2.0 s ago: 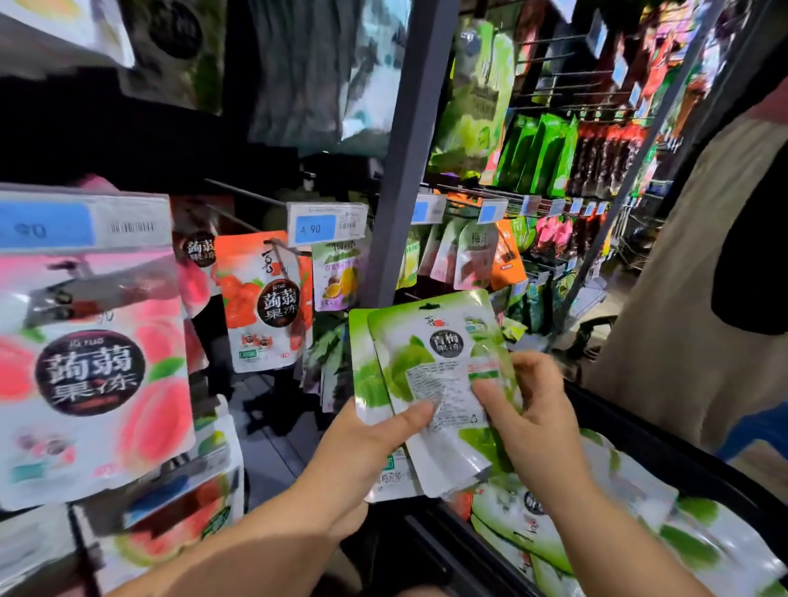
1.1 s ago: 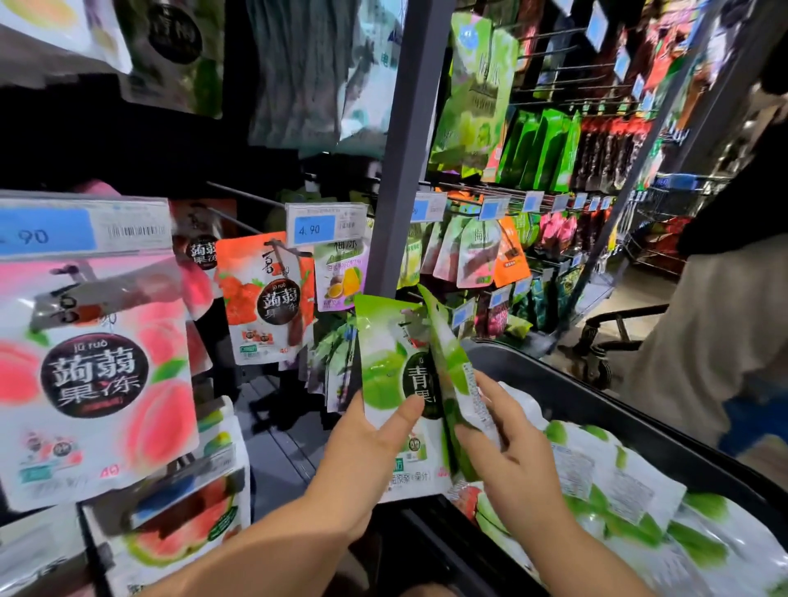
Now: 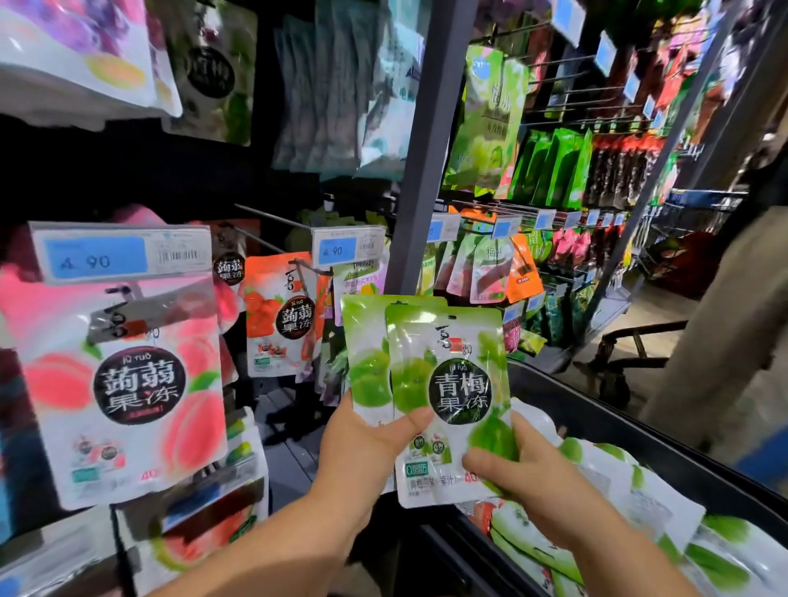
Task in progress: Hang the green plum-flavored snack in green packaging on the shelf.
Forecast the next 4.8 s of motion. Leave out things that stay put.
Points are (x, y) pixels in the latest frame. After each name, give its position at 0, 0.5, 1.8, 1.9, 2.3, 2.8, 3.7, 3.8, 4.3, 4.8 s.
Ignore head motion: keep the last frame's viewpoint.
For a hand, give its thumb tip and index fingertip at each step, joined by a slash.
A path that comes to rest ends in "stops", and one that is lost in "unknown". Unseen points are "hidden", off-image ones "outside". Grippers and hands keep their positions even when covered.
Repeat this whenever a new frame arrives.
green plum jelly pouch: (451, 404) (431, 354) outside outside outside outside outside stops
green plum jelly pouch: (369, 369) (334, 310) (148, 35) (129, 21) (134, 35) (141, 44) (243, 33) (262, 24) outside outside
left hand: (428, 416)/(404, 384) (411, 375)/(378, 341) (213, 91)/(168, 76) (202, 68)/(150, 66) (193, 87)/(151, 64) (197, 90)/(154, 64) (279, 71)/(254, 62) (289, 47)/(268, 42) outside outside
right hand: (460, 467)/(457, 417) (431, 395)/(439, 368) (374, 56)/(375, 46) (373, 41)/(372, 39) (363, 23)/(360, 21) (372, 28)/(367, 34) (369, 44)/(353, 60) (337, 42)/(321, 72) (380, 56)/(377, 47) (375, 42)/(378, 41)

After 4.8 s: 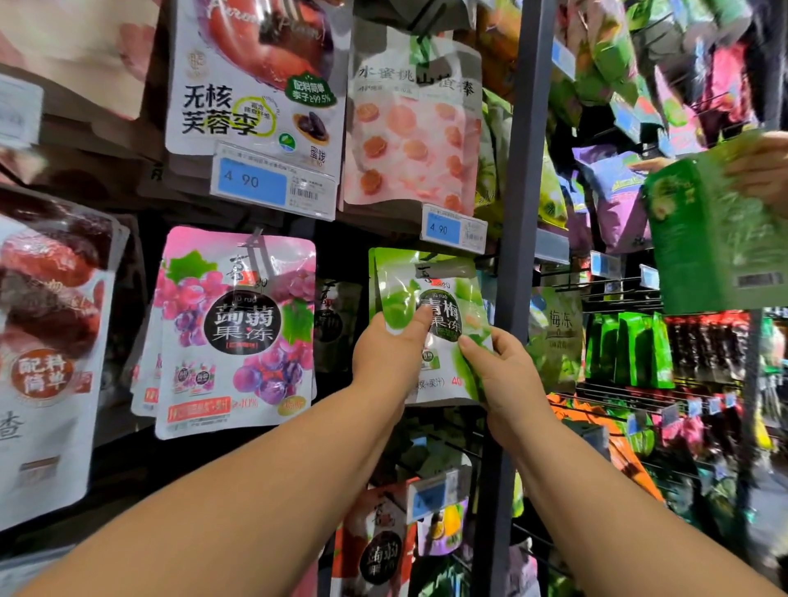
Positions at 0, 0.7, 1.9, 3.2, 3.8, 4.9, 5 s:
green plum jelly pouch: (433, 330) (407, 328) (395, 333) stops
left hand: (426, 300)/(415, 308) (410, 341)/(374, 293) outside/(533, 545) outside outside outside outside
right hand: (457, 339)/(458, 333) (428, 351)/(452, 314) (603, 580)/(585, 560) outside outside outside outside

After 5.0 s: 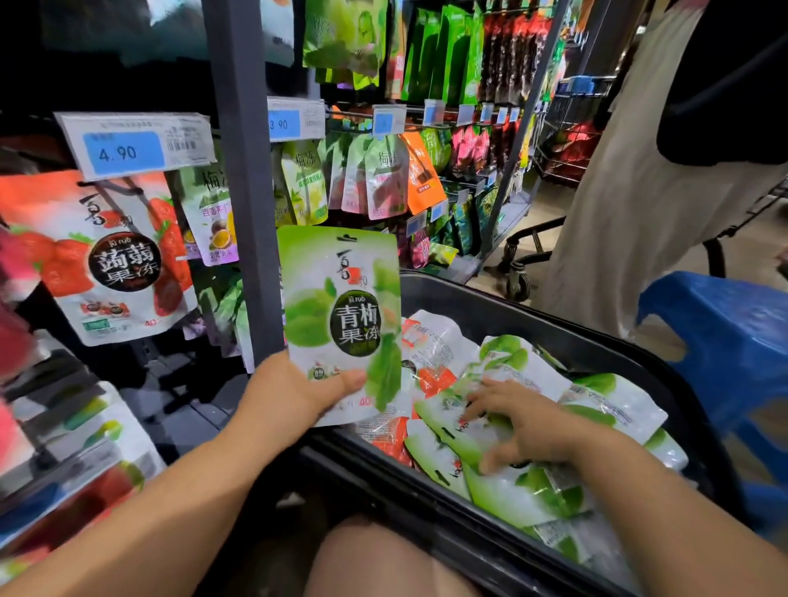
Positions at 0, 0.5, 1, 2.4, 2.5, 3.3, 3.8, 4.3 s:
green plum jelly pouch: (343, 324) (331, 324) (331, 325) (308, 313) (294, 300) (201, 270) (11, 171) outside
green plum jelly pouch: (465, 418) (468, 433) (466, 403) (352, 336) (342, 322) (209, 217) hidden hidden
left hand: (366, 375)/(354, 360) (357, 374)/(351, 350) (357, 376)/(351, 346) (338, 345)/(344, 324) (336, 338)/(343, 316) (283, 305)/(274, 276) (158, 226)/(131, 191) outside
right hand: (474, 473)/(458, 420) (470, 474)/(449, 421) (462, 421)/(474, 420) (429, 224)/(443, 265) (421, 218)/(432, 254) (334, 148)/(356, 147) (183, 236)/(242, 141) outside

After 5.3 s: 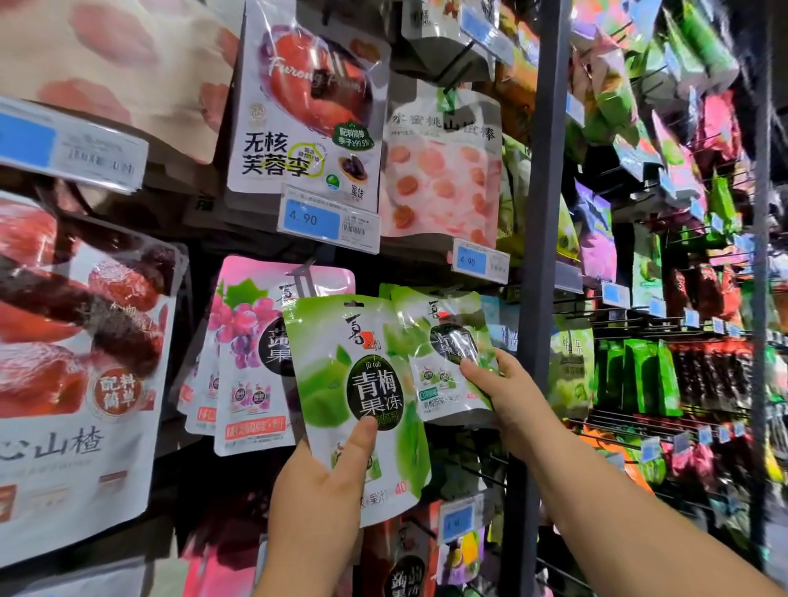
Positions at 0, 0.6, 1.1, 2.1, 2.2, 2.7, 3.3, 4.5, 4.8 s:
green plum jelly pouch: (359, 404) (374, 403) (414, 395) (448, 349) (445, 352) (425, 350) (410, 363) stops
green plum jelly pouch: (446, 352) (433, 349) (393, 336) (393, 336) (393, 336) (393, 336) (393, 336) hidden hidden
left hand: (367, 408)/(370, 410) (372, 416)/(374, 417) (420, 404)/(419, 396) (460, 355)/(440, 342) (458, 354)/(438, 341) (430, 364)/(390, 338) (431, 422)/(396, 390) outside outside
right hand: (456, 359)/(467, 348) (430, 363)/(475, 335) (456, 449)/(463, 391) (474, 381)/(488, 343) (477, 382)/(485, 342) (446, 381)/(457, 347) (461, 426)/(466, 401) outside outside

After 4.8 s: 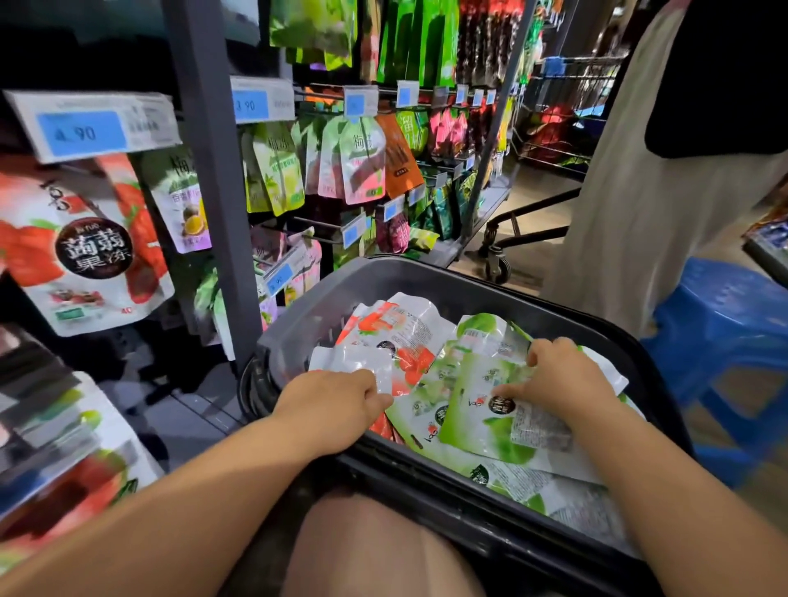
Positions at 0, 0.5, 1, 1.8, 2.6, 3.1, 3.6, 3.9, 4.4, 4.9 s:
green plum jelly pouch: (517, 412) (469, 359) (423, 331) (420, 305) (376, 308) (365, 309) (323, 294) (325, 298) (324, 299) (309, 301)
green plum jelly pouch: (425, 416) (425, 416) (425, 416) (425, 416) (425, 416) (425, 416) (447, 362) (432, 366) (425, 363) (460, 294)
left hand: (389, 389)/(366, 397) (394, 395)/(367, 405) (396, 341)/(392, 356) (399, 341)/(418, 318) (390, 337)/(387, 320) (387, 337)/(383, 319) (347, 320)/(335, 316) (346, 322)/(334, 320) (348, 325)/(336, 319) (336, 318)/(325, 310)
right hand: (487, 391)/(530, 367) (474, 311)/(499, 333) (450, 296)/(452, 308) (397, 318)/(412, 313) (427, 329)/(430, 323) (457, 397)/(483, 358) (465, 361)/(479, 352) (442, 416)/(438, 357) (440, 389)/(431, 368) (490, 308)/(482, 304)

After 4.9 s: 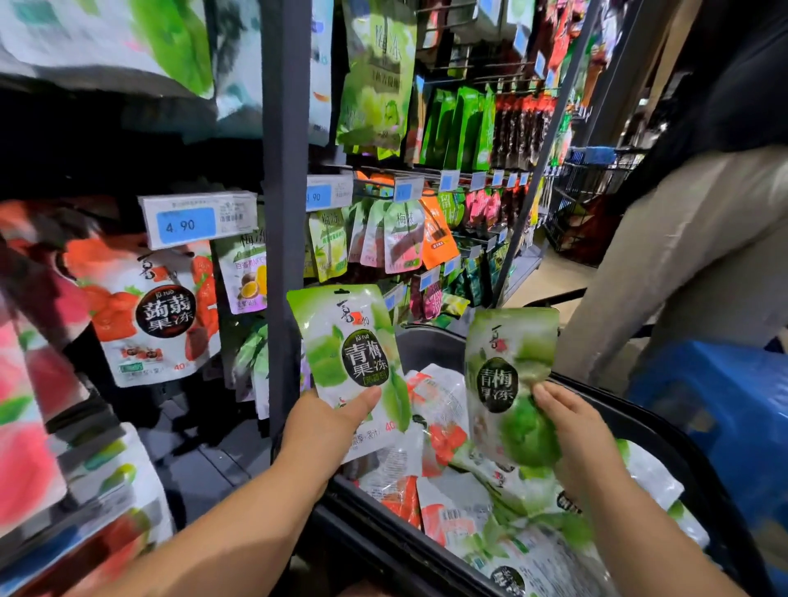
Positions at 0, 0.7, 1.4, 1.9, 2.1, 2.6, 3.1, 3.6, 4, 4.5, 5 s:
green plum jelly pouch: (352, 369) (308, 369) (143, 209) outside outside outside outside outside outside outside outside
green plum jelly pouch: (511, 388) (385, 356) (212, 151) outside outside outside outside outside stops
left hand: (376, 388)/(366, 379) (347, 366)/(345, 368) (282, 250)/(256, 233) outside outside outside outside outside outside outside outside
right hand: (530, 388)/(522, 383) (429, 343)/(404, 345) (309, 261)/(335, 220) (203, 3)/outside outside outside outside outside outside outside outside

